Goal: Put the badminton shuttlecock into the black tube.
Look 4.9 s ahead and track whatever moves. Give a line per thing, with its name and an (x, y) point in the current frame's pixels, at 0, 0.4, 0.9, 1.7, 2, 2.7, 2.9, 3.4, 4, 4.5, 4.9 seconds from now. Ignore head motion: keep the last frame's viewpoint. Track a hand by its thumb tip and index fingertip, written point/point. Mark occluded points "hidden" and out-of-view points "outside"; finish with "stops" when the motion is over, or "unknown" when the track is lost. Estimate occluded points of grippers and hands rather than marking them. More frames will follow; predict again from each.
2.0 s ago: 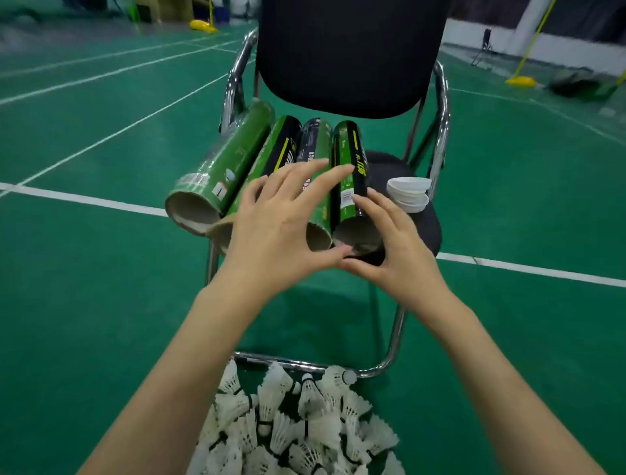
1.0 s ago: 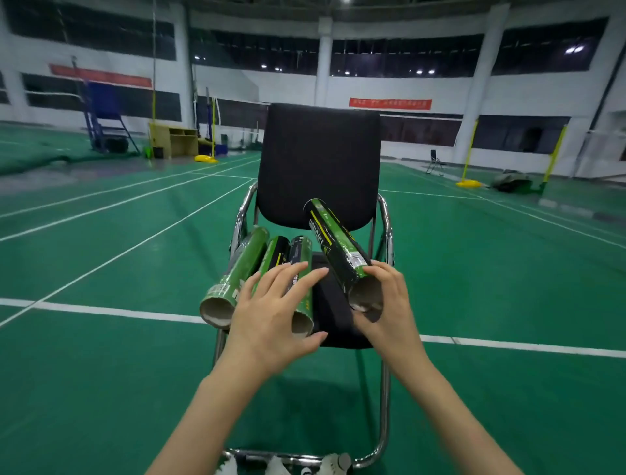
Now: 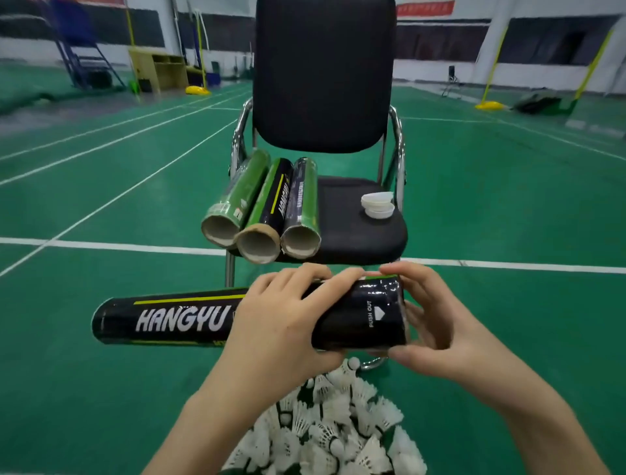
black HANGYU shuttlecock tube: (250, 316) (252, 394) (243, 435) (232, 459) (230, 460) (237, 456) (237, 454) (243, 455) (246, 455) (249, 458) (251, 460)
white feather shuttlecock: (331, 407) (331, 407) (331, 407) (331, 407) (331, 407) (329, 406) (347, 401) (329, 426) hidden hidden hidden
left hand: (340, 345)/(356, 266) (325, 412)/(327, 356) (307, 462)/(309, 403) outside/(302, 426) outside/(302, 423) (311, 472)/(303, 419) (314, 469)/(304, 418) (316, 465)/(306, 412) (319, 474)/(309, 418) (308, 472)/(295, 429) outside/(295, 433)
right hand: (382, 355)/(379, 272) (346, 410)/(345, 347) (323, 441)/(324, 393) (318, 467)/(320, 421) (331, 450)/(332, 418) (337, 407)/(342, 404) (357, 405)/(358, 402) (325, 439)/(324, 434) (312, 455)/(315, 431) (318, 463)/(318, 439) (312, 474)/(313, 450)

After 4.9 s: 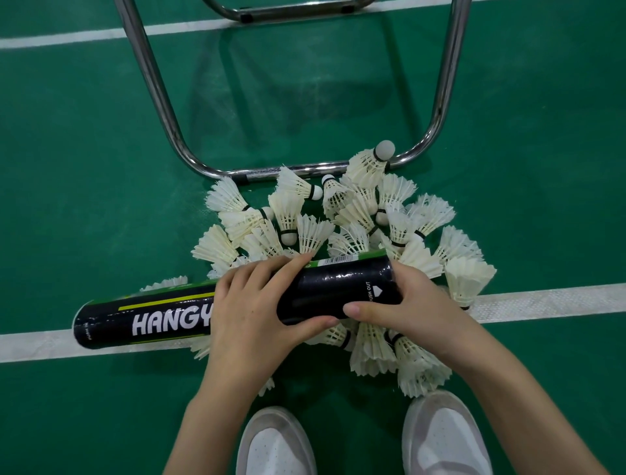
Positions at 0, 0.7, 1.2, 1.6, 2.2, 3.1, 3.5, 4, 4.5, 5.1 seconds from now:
black HANGYU shuttlecock tube: (236, 303) (212, 309) (213, 310) (214, 309) (218, 309) (235, 305) (228, 305) (229, 297) (215, 318) (224, 314)
white feather shuttlecock: (394, 298) (394, 298) (403, 291) (413, 257) (380, 263) hidden hidden hidden hidden hidden
white feather shuttlecock: (418, 258) (418, 258) (418, 258) (418, 258) (418, 258) (418, 258) (418, 258) (418, 258) (418, 258) (417, 273)
left hand: (335, 312)/(308, 254) (315, 311)/(289, 257) (317, 312)/(289, 260) (320, 309)/(290, 256) (323, 309)/(292, 255) (339, 326)/(315, 258) (332, 323)/(307, 262) (332, 310)/(306, 253) (334, 319)/(301, 264) (343, 312)/(306, 257)
right hand: (343, 306)/(341, 275) (396, 321)/(399, 292) (406, 311)/(406, 313) (431, 261)/(429, 252) (343, 300)/(373, 244) (339, 305)/(354, 234) (349, 301)/(363, 233) (333, 282)/(348, 219) (429, 276)/(446, 248) (422, 264)/(430, 233)

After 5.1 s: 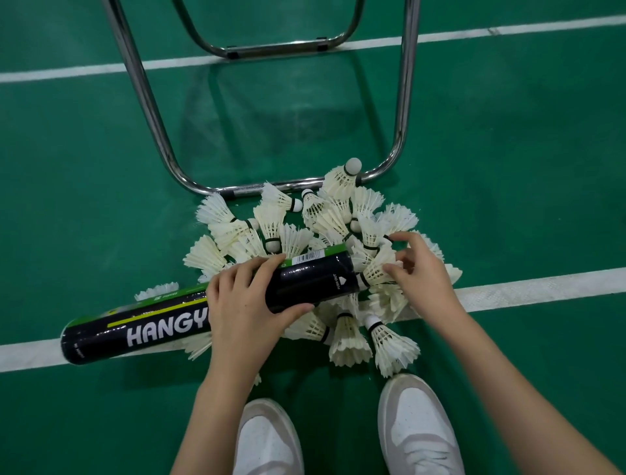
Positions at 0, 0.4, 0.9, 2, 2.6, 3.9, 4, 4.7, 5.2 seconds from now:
black HANGYU shuttlecock tube: (209, 307) (223, 302) (221, 304) (216, 313) (218, 316) (213, 320) (213, 320) (218, 319) (224, 320)
white feather shuttlecock: (378, 268) (377, 254) (360, 261) hidden hidden hidden hidden hidden hidden
white feather shuttlecock: (429, 249) (429, 249) (429, 249) (429, 249) (429, 249) (408, 249) (399, 249) (363, 271) hidden
left hand: (313, 301)/(282, 257) (322, 298)/(291, 254) (317, 305)/(286, 255) (315, 312)/(284, 266) (317, 316)/(288, 270) (315, 314)/(284, 269) (316, 312)/(284, 267) (316, 317)/(285, 267) (321, 320)/(289, 270)
right hand: (383, 261)/(389, 235) (378, 250)/(388, 225) (324, 281)/(355, 229) (325, 289)/(355, 227) (328, 295)/(354, 229) (413, 254)/(427, 222) (404, 253)/(421, 217) (339, 287)/(362, 240) (325, 300)/(351, 238)

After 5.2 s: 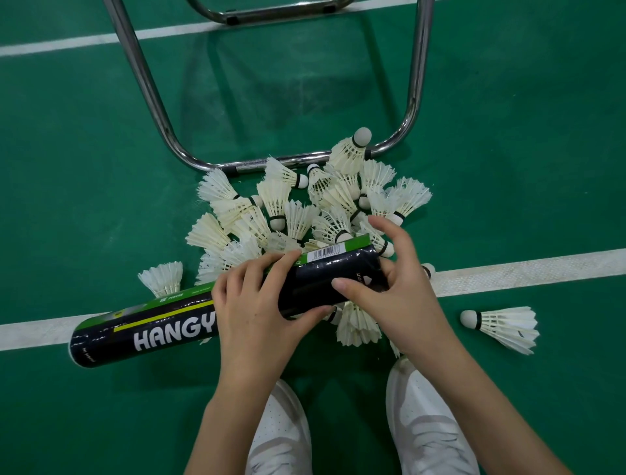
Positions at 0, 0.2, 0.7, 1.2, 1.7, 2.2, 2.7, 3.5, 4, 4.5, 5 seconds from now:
black HANGYU shuttlecock tube: (227, 303) (228, 303) (227, 305) (223, 308) (207, 315) (206, 316) (207, 317) (210, 320) (222, 317) stops
white feather shuttlecock: (405, 285) (405, 285) (405, 285) (405, 285) (405, 285) (417, 273) (419, 262) (390, 282) (387, 288) (383, 289) hidden
left hand: (329, 302)/(294, 250) (329, 305)/(297, 251) (330, 305)/(297, 253) (327, 311)/(296, 259) (316, 307)/(282, 258) (316, 309)/(280, 259) (315, 310)/(281, 261) (321, 317)/(288, 267) (330, 318)/(297, 267) (329, 322)/(296, 268) (332, 321)/(299, 271)
right hand: (333, 282)/(362, 215) (329, 284)/(358, 214) (332, 284)/(354, 212) (337, 291)/(353, 222) (383, 313)/(401, 267) (397, 297)/(421, 252) (396, 291)/(417, 247) (355, 313)/(384, 261) (330, 311)/(367, 237) (331, 313)/(361, 240) (325, 319)/(352, 229)

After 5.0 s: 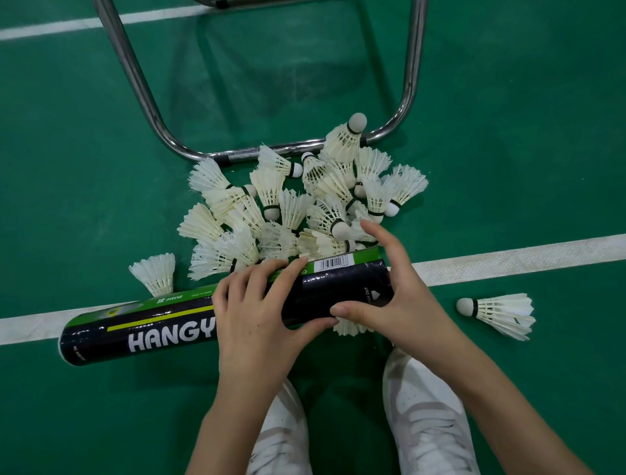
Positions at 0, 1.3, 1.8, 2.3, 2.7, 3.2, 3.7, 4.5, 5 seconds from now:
black HANGYU shuttlecock tube: (226, 307) (211, 310) (212, 313) (215, 315) (216, 315) (216, 316) (213, 317) (216, 321) (217, 321)
white feather shuttlecock: (377, 196) (377, 196) (378, 197) (393, 201) (399, 194) (372, 234) (362, 247) hidden hidden
left hand: (333, 309)/(300, 260) (320, 302)/(284, 254) (320, 299)/(285, 254) (323, 302)/(287, 254) (324, 302)/(288, 254) (324, 302)/(287, 256) (320, 300)/(283, 256) (327, 310)/(290, 262) (330, 313)/(291, 264)
right hand: (327, 307)/(353, 216) (380, 222)/(371, 203) (384, 195)/(388, 169) (391, 199)/(395, 187) (409, 184)/(417, 169) (380, 236)/(390, 213) (360, 259)/(363, 238) (340, 294)/(352, 231) (345, 292)/(360, 224)

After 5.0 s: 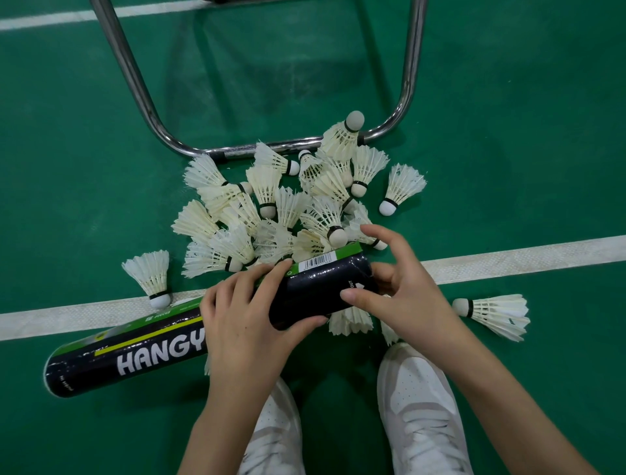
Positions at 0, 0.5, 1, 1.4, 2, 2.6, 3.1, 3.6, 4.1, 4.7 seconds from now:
white feather shuttlecock: (360, 224) (360, 224) (360, 224) (360, 224) (360, 224) (384, 241) (391, 237) (378, 228) (360, 240) hidden
right hand: (338, 291)/(354, 223) (333, 295)/(346, 225) (320, 300)/(330, 216) (345, 285)/(348, 218) (360, 226)/(353, 188) (380, 231)/(381, 198) (394, 227)/(396, 197) (394, 226)/(404, 191) (363, 256)/(364, 227) (341, 285)/(353, 234)

